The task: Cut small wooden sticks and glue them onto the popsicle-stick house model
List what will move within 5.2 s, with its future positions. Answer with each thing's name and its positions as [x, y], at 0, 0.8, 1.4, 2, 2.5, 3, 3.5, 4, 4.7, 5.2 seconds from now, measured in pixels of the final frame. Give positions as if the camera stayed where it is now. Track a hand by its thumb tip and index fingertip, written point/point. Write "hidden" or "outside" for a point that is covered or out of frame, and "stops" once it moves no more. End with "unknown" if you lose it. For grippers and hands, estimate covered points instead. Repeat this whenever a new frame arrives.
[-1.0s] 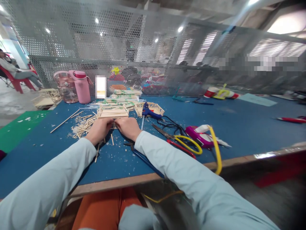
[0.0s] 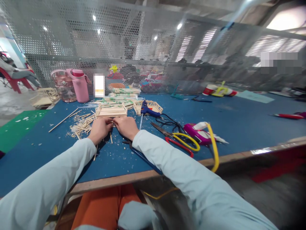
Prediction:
blue hot glue gun: [148, 110] [148, 110] [148, 110] [148, 110] [144, 108] [155, 99] [134, 118] stops
left hand: [112, 124]/[114, 122] [113, 122]/[115, 121] [114, 124]/[115, 123] [114, 124]/[114, 125] [89, 108]/[93, 110] [95, 113]/[98, 116] stops
right hand: [114, 122]/[115, 123] [116, 121]/[114, 119] [122, 114]/[121, 116] [115, 121]/[114, 122] [145, 113]/[146, 108] [149, 100]/[149, 101] [135, 122]/[133, 121] [133, 121]/[133, 118] stops

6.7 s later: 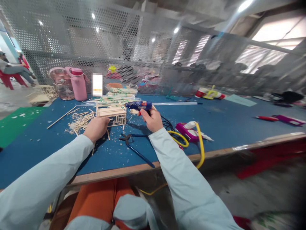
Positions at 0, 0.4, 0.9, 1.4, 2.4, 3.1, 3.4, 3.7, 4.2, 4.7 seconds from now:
left hand: [107, 122]/[107, 127] [108, 123]/[108, 126] [107, 123]/[108, 126] [107, 124]/[108, 125] [110, 122]/[109, 125] [108, 122]/[106, 124] [104, 122]/[107, 122] [104, 123]/[108, 123] [115, 117]/[111, 121] [111, 117]/[114, 116]
right hand: [141, 109]/[139, 114] [140, 109]/[138, 115] [139, 109]/[138, 115] [139, 110]/[137, 114] [145, 111]/[143, 105] [128, 104]/[131, 112] [129, 118]/[126, 113] [123, 119]/[124, 117] [131, 117]/[132, 116] [128, 118]/[127, 114]

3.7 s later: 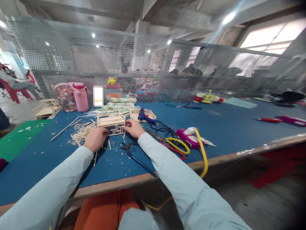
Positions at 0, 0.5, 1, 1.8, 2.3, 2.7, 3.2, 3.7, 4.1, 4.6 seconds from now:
left hand: [105, 133]/[109, 133] [116, 127]/[111, 131] [112, 127]/[115, 126] [112, 131]/[113, 128] [112, 130]/[113, 130] [111, 131]/[112, 130] [109, 132]/[108, 133] [109, 131]/[109, 133] [109, 131]/[109, 133] [105, 125]/[101, 132]
right hand: [124, 128]/[125, 126] [131, 126]/[132, 124] [129, 127]/[127, 123] [126, 127]/[126, 126] [126, 129]/[125, 127] [127, 129]/[125, 127] [118, 130]/[113, 128] [117, 132]/[113, 130] [117, 132]/[113, 130] [128, 119]/[125, 117]

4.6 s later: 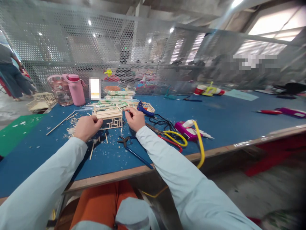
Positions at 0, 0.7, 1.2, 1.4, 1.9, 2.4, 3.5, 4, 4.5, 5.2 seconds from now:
wooden stick house model: [109, 118] [123, 95] [114, 108] [114, 109] [110, 115] stops
blue-handled cutting pliers: [132, 148] [132, 148] [132, 148] [132, 148] [132, 148] [132, 146] [139, 128] hidden hidden hidden
short wooden stick: [107, 138] [107, 138] [107, 138] [107, 138] [107, 138] [107, 138] [110, 140] [117, 139] stops
tiny wooden stick piece: [121, 130] [121, 130] [121, 130] [121, 130] [121, 130] [121, 130] [121, 130] [121, 130] [121, 129] [113, 122]
left hand: [102, 119]/[98, 126] [102, 113]/[97, 108] [108, 114]/[101, 107] [106, 113]/[103, 108] [100, 120]/[100, 112] [100, 121]/[100, 110] [89, 116]/[92, 110] [59, 103]/[61, 107] [69, 104]/[74, 112] [95, 114]/[92, 107]
right hand: [125, 113]/[123, 110] [122, 107]/[122, 110] [109, 117]/[112, 120] [107, 119]/[109, 121] [123, 145]/[128, 137] [128, 146]/[134, 138] [108, 136]/[111, 136] [122, 126]/[124, 128] [120, 131]/[123, 130] [112, 125]/[113, 122]

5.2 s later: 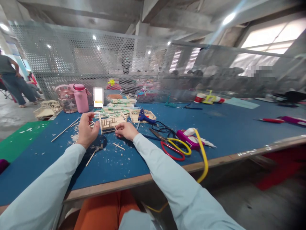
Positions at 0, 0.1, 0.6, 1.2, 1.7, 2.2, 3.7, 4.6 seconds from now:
left hand: [98, 121]/[96, 115] [102, 123]/[102, 119] [111, 127]/[109, 131] [118, 135]/[114, 145] [113, 130]/[116, 128] [112, 126]/[112, 129] [114, 131]/[114, 136] [100, 124]/[99, 123]
right hand: [114, 133]/[116, 130] [113, 133]/[115, 131] [114, 132]/[116, 131] [116, 126]/[119, 125] [115, 128]/[117, 126] [114, 131]/[113, 128] [113, 130]/[114, 131] [116, 125]/[115, 126]

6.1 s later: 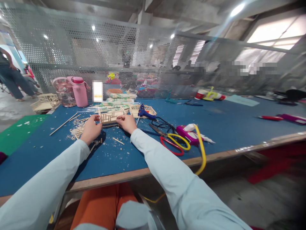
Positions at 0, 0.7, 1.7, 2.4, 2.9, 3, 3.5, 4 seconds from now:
left hand: [100, 124]/[100, 117] [100, 124]/[100, 117] [100, 124]/[100, 117] [104, 116]/[103, 114] [100, 110]/[101, 116] [99, 109]/[101, 116] [98, 109]/[103, 114] [98, 110]/[105, 113]
right hand: [116, 120]/[115, 121] [114, 122]/[114, 123] [115, 122]/[115, 123] [119, 120]/[118, 124] [124, 110]/[120, 109] [123, 111]/[120, 108] [119, 112]/[118, 112] [116, 112]/[114, 110]

